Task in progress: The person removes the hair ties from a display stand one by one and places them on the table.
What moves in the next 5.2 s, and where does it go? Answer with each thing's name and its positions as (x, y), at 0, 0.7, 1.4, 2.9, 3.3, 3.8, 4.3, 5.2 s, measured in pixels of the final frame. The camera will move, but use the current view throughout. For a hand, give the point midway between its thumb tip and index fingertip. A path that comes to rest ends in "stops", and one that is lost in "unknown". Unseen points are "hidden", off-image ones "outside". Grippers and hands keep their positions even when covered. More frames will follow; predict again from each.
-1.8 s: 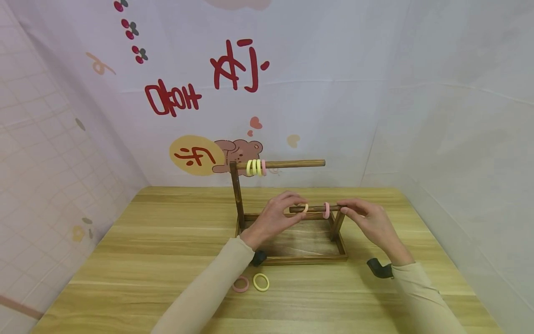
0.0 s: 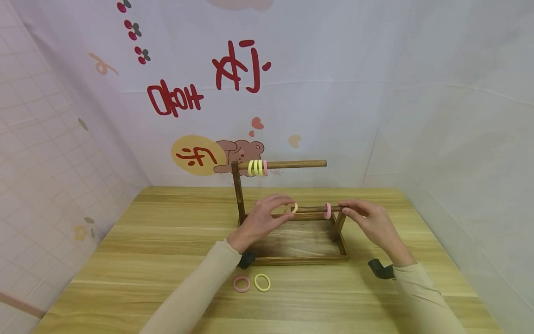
peach hair tie: (294, 209) (286, 215) (286, 225) (285, 259) (283, 269) (282, 277) (282, 281) (281, 282)
left hand: (296, 210) (290, 217) (290, 228) (290, 264) (288, 273) (288, 283) (288, 287) (291, 272)

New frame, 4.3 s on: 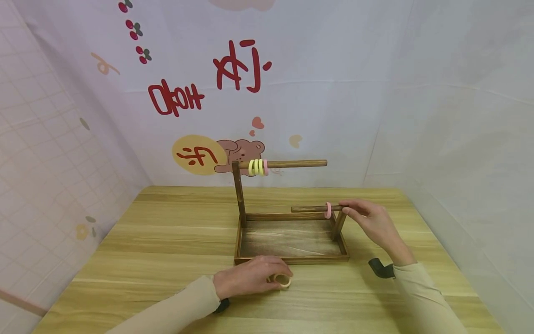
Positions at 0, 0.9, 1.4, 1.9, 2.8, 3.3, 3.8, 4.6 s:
left hand: (288, 286) (291, 271) (294, 244) (301, 229) (325, 213) (332, 209) stops

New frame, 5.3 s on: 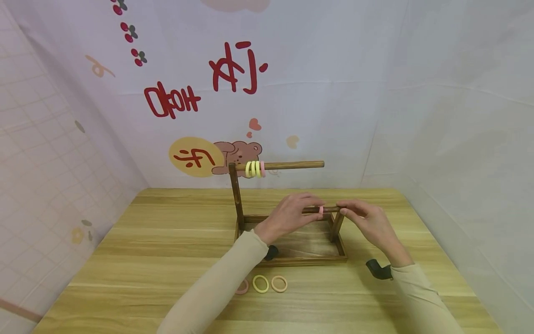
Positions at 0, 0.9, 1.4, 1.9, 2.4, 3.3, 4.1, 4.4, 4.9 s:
pink hair tie: (320, 212) (316, 211) (313, 210) (309, 211) (306, 211) (301, 211) (296, 211) (292, 211) (290, 212)
left hand: (325, 212) (321, 210) (316, 211) (313, 212) (309, 212) (303, 213) (298, 213) stops

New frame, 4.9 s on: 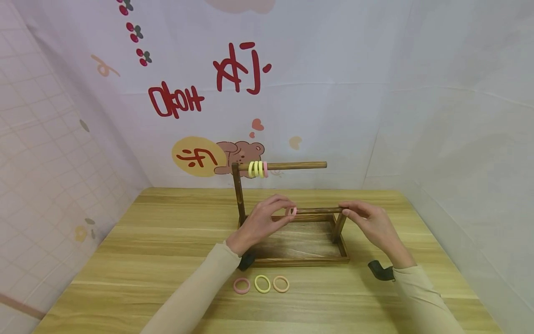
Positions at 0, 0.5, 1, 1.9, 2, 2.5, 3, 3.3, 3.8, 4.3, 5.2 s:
pink hair tie: (293, 212) (291, 217) (293, 229) (299, 255) (300, 258) (301, 271) (299, 278) stops
left hand: (297, 214) (295, 220) (298, 232) (304, 260) (305, 264) (306, 275) (306, 282) (306, 285) (307, 286) (306, 283) (266, 208)

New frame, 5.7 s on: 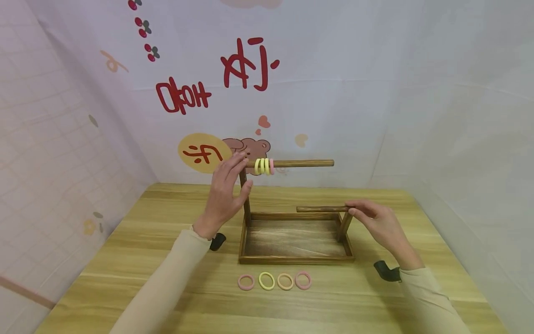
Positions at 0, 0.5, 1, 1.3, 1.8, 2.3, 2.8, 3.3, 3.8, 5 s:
right hand: (350, 209) (351, 208) (329, 192) (305, 183) (282, 172) (274, 167) (270, 168) (271, 168) (271, 166) (276, 164)

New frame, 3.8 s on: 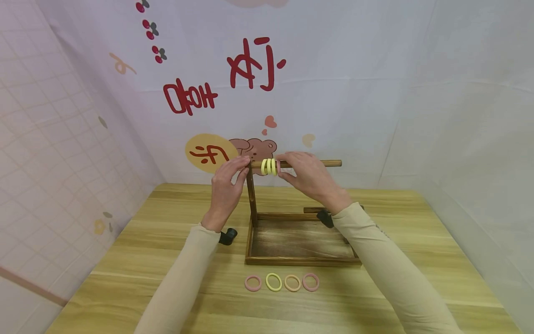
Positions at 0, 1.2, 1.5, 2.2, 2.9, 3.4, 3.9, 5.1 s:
pink hair tie: (279, 167) (282, 166) (284, 166) (289, 165) (293, 165) (295, 164) (300, 164) (307, 164)
right hand: (278, 167) (282, 165) (284, 164) (288, 164) (292, 164) (295, 162) (300, 161) (307, 162)

